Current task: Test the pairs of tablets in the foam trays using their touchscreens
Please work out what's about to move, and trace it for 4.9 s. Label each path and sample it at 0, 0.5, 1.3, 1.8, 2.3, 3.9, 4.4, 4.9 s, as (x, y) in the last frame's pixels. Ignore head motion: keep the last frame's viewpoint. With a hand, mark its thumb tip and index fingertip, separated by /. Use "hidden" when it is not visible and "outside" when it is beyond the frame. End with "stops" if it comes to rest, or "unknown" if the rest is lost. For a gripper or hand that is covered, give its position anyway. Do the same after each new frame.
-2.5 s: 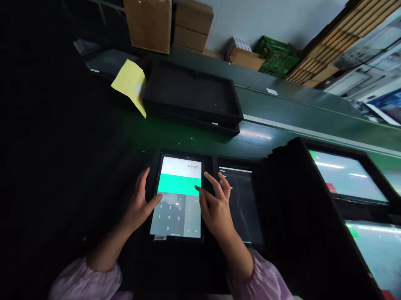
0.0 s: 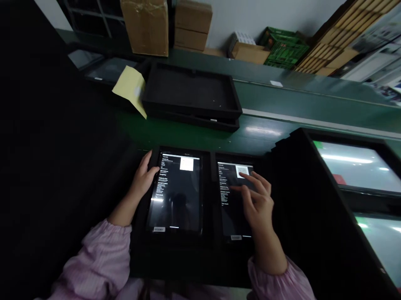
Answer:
black foam tray with two tablets: hidden hidden hidden hidden outside (212, 208) (209, 197) (209, 197)
left hand: (156, 166)/(154, 149) (160, 169)/(153, 149) (162, 158)/(152, 144) (159, 162)/(152, 144) (160, 169)/(152, 146) unknown
right hand: (241, 186)/(230, 187) (248, 184)/(235, 184) (244, 182)/(237, 174) (238, 183)/(229, 183) (248, 184)/(238, 182) outside (282, 244)/(278, 224) (261, 191)/(260, 186)

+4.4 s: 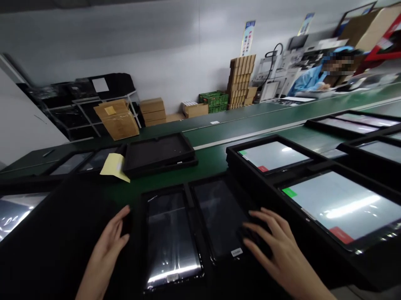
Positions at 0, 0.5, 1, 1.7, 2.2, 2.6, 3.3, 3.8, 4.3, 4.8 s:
left hand: (132, 228)/(133, 212) (184, 220)/(175, 195) (181, 198)/(172, 182) (156, 198)/(147, 186) (156, 214)/(145, 192) (155, 222)/(147, 195) (153, 196)/(141, 188) (155, 199)/(143, 189) stops
right hand: (244, 243)/(243, 228) (229, 207)/(232, 203) (219, 190)/(223, 187) (232, 193)/(232, 191) (228, 197)/(232, 191) (227, 198)/(232, 191) (246, 232)/(238, 239) (243, 241)/(234, 247) (241, 241)/(232, 247) (249, 240)/(240, 248)

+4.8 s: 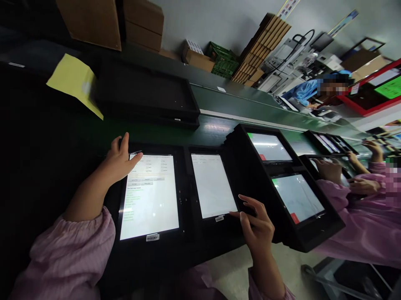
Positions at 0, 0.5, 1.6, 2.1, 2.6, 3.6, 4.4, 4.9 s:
left hand: (141, 152)/(124, 134) (141, 151)/(124, 134) (141, 152)/(125, 135) (140, 152)/(125, 135) (140, 208)/(119, 174) (127, 222)/(107, 195) (131, 222)/(109, 193) (124, 222)/(105, 195)
right hand: (241, 211)/(228, 215) (230, 213)/(218, 215) (227, 205)/(221, 194) (231, 209)/(221, 205) (234, 207)/(228, 197) (221, 220)/(212, 217) (223, 217)/(214, 214) (232, 209)/(222, 207)

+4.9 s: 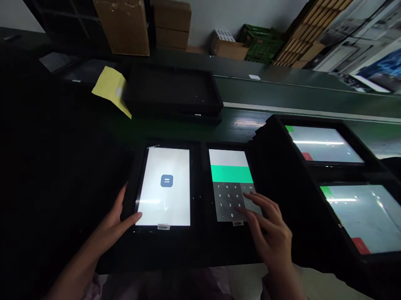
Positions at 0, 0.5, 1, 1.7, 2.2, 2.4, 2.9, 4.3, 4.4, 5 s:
left hand: (139, 205)/(127, 180) (124, 171)/(131, 167) (125, 170)/(131, 168) (127, 171)/(131, 168) (127, 170)/(131, 168) (126, 170)/(130, 168) (131, 148)/(140, 146) (148, 181)/(134, 152) (148, 183)/(134, 153) (145, 170)/(135, 152)
right hand: (249, 211)/(237, 206) (247, 176)/(239, 173) (251, 174)/(242, 171) (237, 182)/(227, 179) (249, 173)/(239, 172) (253, 173)/(243, 172) (246, 177)/(235, 174) (166, 192)/(155, 189) (174, 185)/(163, 184) (185, 177)/(178, 176)

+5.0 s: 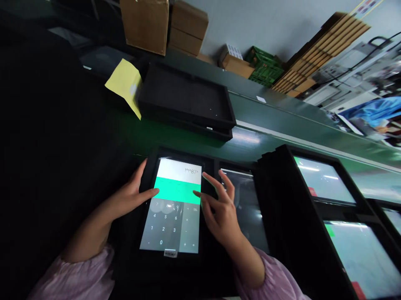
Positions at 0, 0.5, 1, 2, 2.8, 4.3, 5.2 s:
left hand: (160, 184)/(145, 158) (158, 170)/(150, 155) (159, 168)/(151, 154) (158, 165)/(152, 152) (165, 172)/(151, 150) (159, 159)/(152, 144) (157, 174)/(150, 155)
right hand: (203, 198)/(192, 195) (234, 191)/(224, 189) (248, 192)/(236, 186) (235, 199)/(223, 196) (242, 189)/(231, 185) (246, 189)/(234, 190) (228, 197)/(222, 187)

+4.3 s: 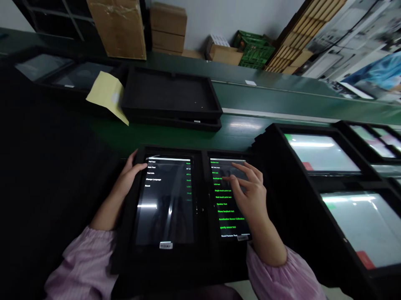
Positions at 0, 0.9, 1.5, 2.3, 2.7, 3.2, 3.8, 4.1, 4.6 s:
black foam tray with two tablets: outside outside hidden (216, 203) (202, 200) stops
left hand: (146, 161)/(139, 149) (145, 176)/(139, 159) unknown
right hand: (232, 176)/(222, 179) (209, 186)/(203, 177) unknown

